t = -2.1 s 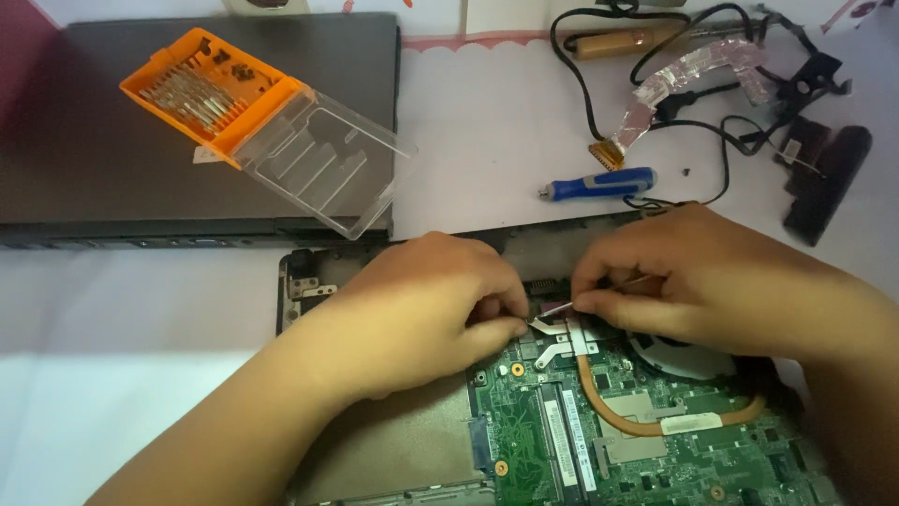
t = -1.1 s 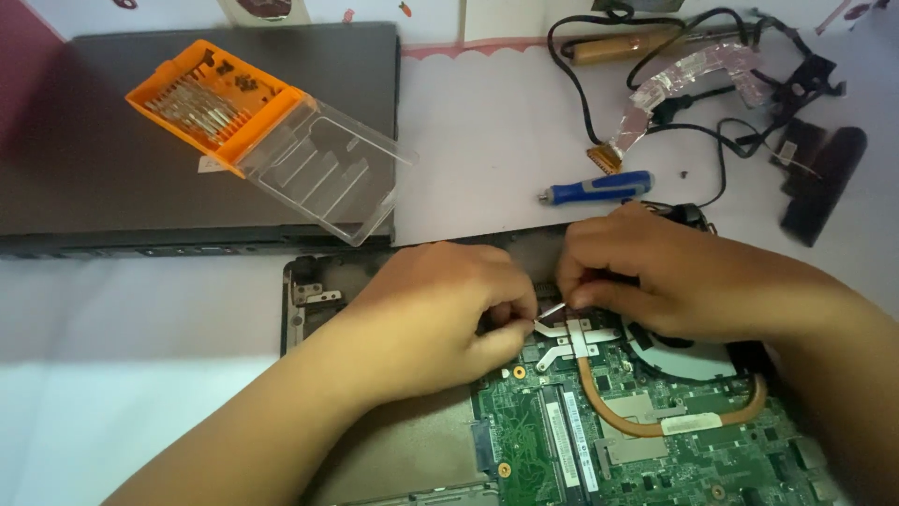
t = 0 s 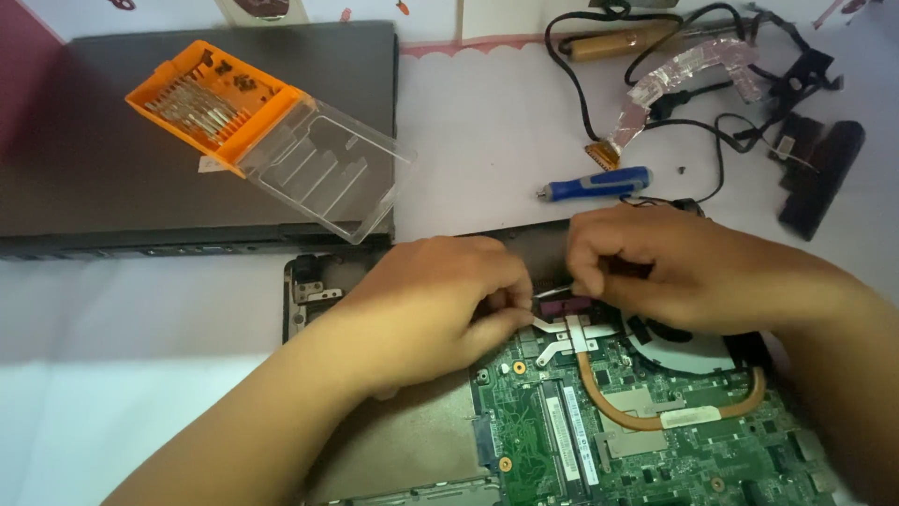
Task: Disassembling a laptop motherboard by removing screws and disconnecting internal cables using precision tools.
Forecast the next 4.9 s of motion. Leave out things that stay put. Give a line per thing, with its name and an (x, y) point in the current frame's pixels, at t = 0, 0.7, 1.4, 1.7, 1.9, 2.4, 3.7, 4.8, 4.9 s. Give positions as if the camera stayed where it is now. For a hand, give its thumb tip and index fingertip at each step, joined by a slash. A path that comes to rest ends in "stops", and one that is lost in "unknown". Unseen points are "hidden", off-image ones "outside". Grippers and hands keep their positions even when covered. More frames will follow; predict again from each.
thin metal tweezers: (583, 285) (589, 278) (646, 281) (593, 329) (588, 330) (581, 348) (633, 216) (611, 217) (613, 216)
left hand: (520, 320)/(515, 318) (501, 327)/(523, 327) (511, 329)/(533, 322) (512, 331)/(534, 324) (511, 332)/(530, 321) (534, 366)/(558, 373) (540, 370)/(527, 367) (538, 375)/(523, 351) (536, 367)/(525, 357)
right hand: (596, 282)/(604, 299) (579, 287)/(564, 289) (623, 329)/(629, 294) (566, 372)/(585, 340) (561, 369)/(579, 346) (557, 386)/(544, 374) (628, 228)/(607, 225) (601, 229)/(586, 229) (601, 226)/(585, 228)

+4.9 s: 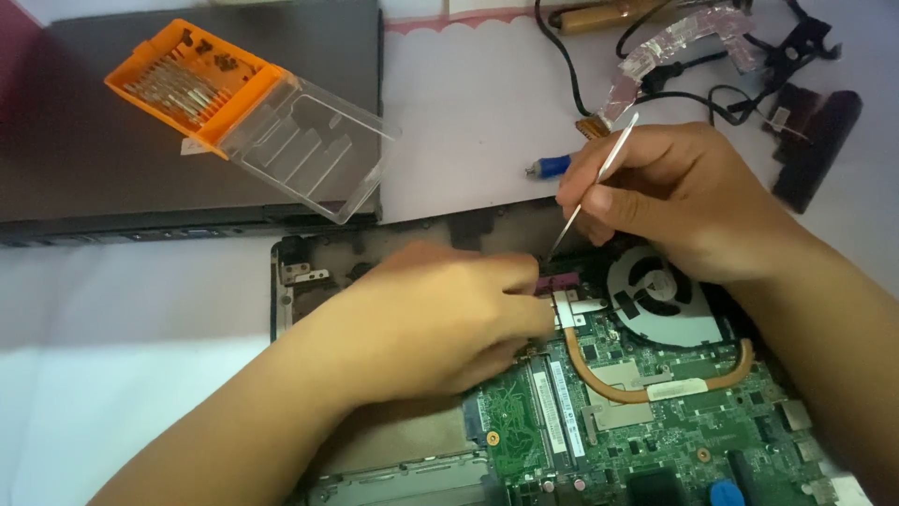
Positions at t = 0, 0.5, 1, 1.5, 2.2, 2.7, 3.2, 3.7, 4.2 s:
left hand: (519, 340)/(509, 330) (515, 344)/(516, 326) (518, 343)/(497, 327) (525, 348)/(511, 323) (509, 332)/(498, 330) (479, 330)/(504, 337) (522, 331)/(500, 322) (487, 318)/(498, 331) (514, 328)/(503, 330)

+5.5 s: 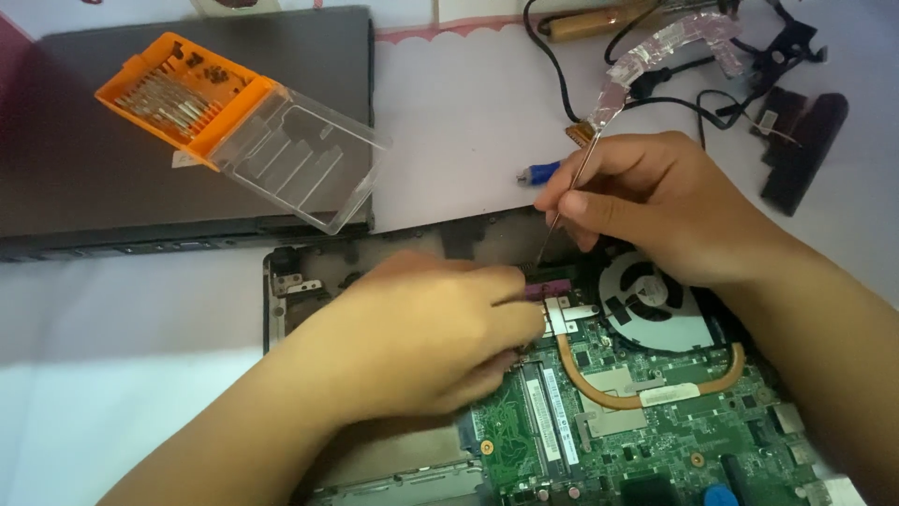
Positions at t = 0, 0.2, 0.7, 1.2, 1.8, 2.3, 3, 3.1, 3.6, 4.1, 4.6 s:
left hand: (505, 345)/(498, 337) (512, 345)/(493, 334) (464, 337)/(488, 344) (530, 354)/(490, 330) (489, 343)/(493, 337) (523, 358)/(498, 330) (490, 332)/(498, 331) (481, 326)/(492, 332) (496, 316)/(496, 332) (487, 336)/(488, 339) (487, 326)/(502, 327)

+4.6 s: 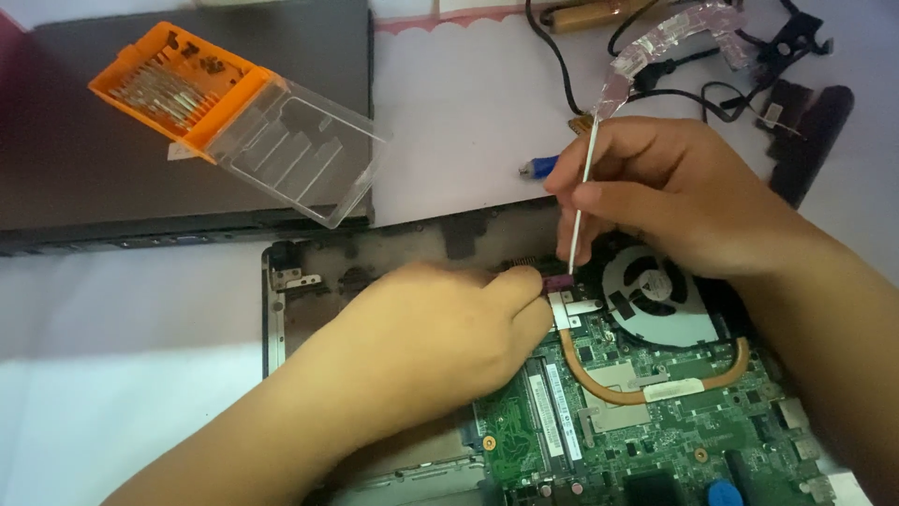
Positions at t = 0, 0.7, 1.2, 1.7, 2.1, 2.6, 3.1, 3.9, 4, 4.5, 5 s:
thin metal tweezers: (584, 187) (577, 317) (579, 315) (576, 313) (575, 315) (573, 317) (574, 316) (574, 307) (563, 315) (545, 322) (539, 320)
left hand: (487, 322)/(503, 323) (467, 323)/(459, 316) (485, 332)/(462, 320) (490, 329)/(466, 321) (493, 331)/(465, 322) (490, 329)/(462, 325) (495, 335)/(468, 322) (480, 323)/(464, 318) (471, 309)/(460, 308) (482, 314)/(452, 321) (486, 317)/(457, 318)
right hand: (572, 193)/(549, 196) (588, 333)/(560, 329) (583, 334)/(564, 331) (584, 329)/(562, 326) (580, 331)/(559, 326) (580, 331)/(561, 326) (578, 331)/(561, 326) (576, 329)/(559, 320) (564, 337)/(555, 332) (545, 345)/(537, 336) (539, 338)/(530, 333)

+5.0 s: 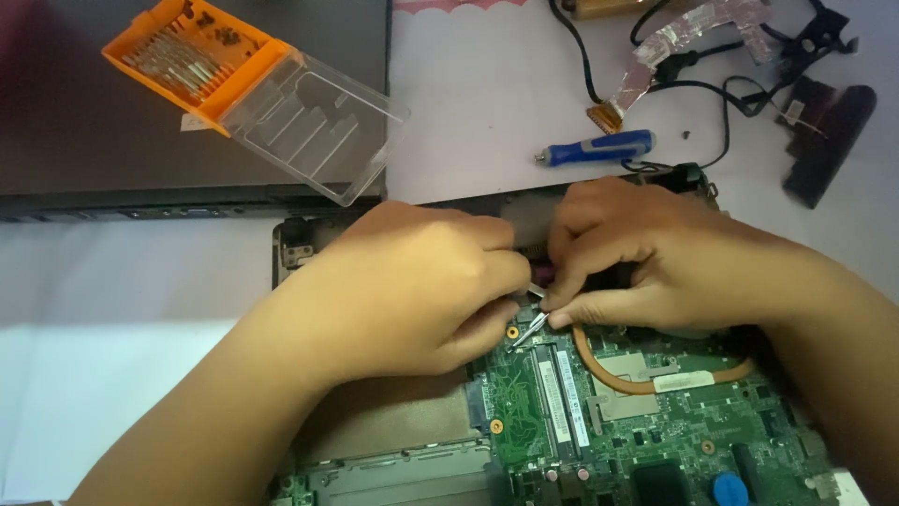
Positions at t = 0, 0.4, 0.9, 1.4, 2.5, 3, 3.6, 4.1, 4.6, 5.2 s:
thin metal tweezers: (559, 305) (561, 303) (575, 293) (576, 291) (577, 291) (577, 291) (628, 239) (624, 240) (628, 239) (613, 224)
left hand: (507, 300)/(477, 301) (507, 302)/(478, 298) (510, 303)/(478, 301) (511, 307)/(478, 300) (531, 350)/(506, 325) (520, 340)/(495, 325) (515, 321)/(500, 324) (538, 331)/(515, 315) (520, 312)/(523, 323) (537, 286)/(503, 287)
right hand: (559, 324)/(550, 318) (558, 326)/(550, 318) (573, 313)/(564, 307) (584, 300)/(563, 297) (587, 300)/(566, 298) (588, 299)/(567, 297) (621, 256)/(609, 243) (621, 255)/(604, 248) (625, 247)/(617, 240) (607, 235)/(604, 231)

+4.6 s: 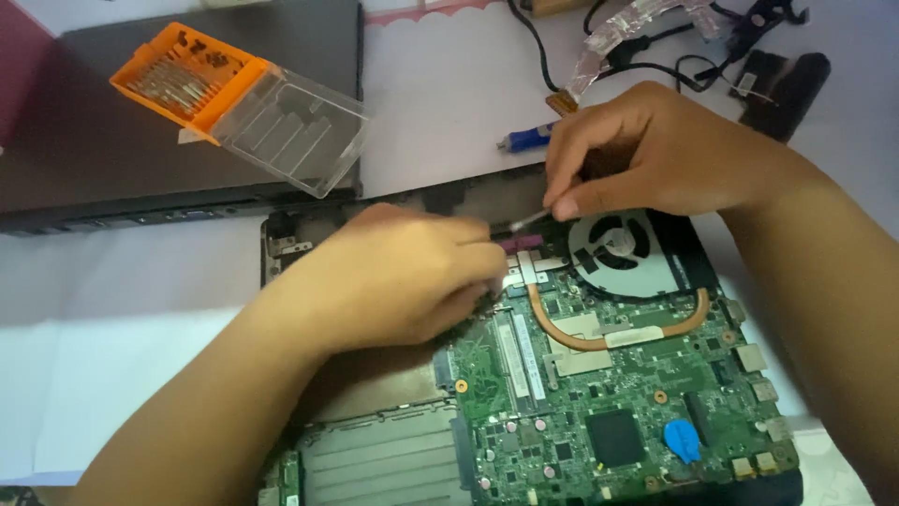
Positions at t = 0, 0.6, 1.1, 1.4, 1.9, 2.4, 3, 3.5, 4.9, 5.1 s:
thin metal tweezers: (559, 205) (532, 188) (501, 253) (498, 259) (511, 247) (491, 257) (493, 255) (488, 259) (497, 251) (497, 253)
left hand: (471, 280)/(476, 290) (474, 250)/(453, 257) (458, 259)/(482, 259) (457, 277)/(487, 273) (501, 308)/(494, 292) (503, 306)/(494, 284) (496, 293)/(504, 292) (497, 292)/(498, 292) (507, 309)/(503, 282) (504, 297)/(491, 291)
right hand: (558, 213)/(550, 207) (526, 198)/(527, 195) (496, 274)/(493, 257) (498, 279)/(485, 264) (496, 290)/(478, 255) (489, 267)/(467, 252) (485, 269)/(465, 251) (485, 289)/(465, 260) (489, 286)/(472, 258) (493, 274)/(472, 241)

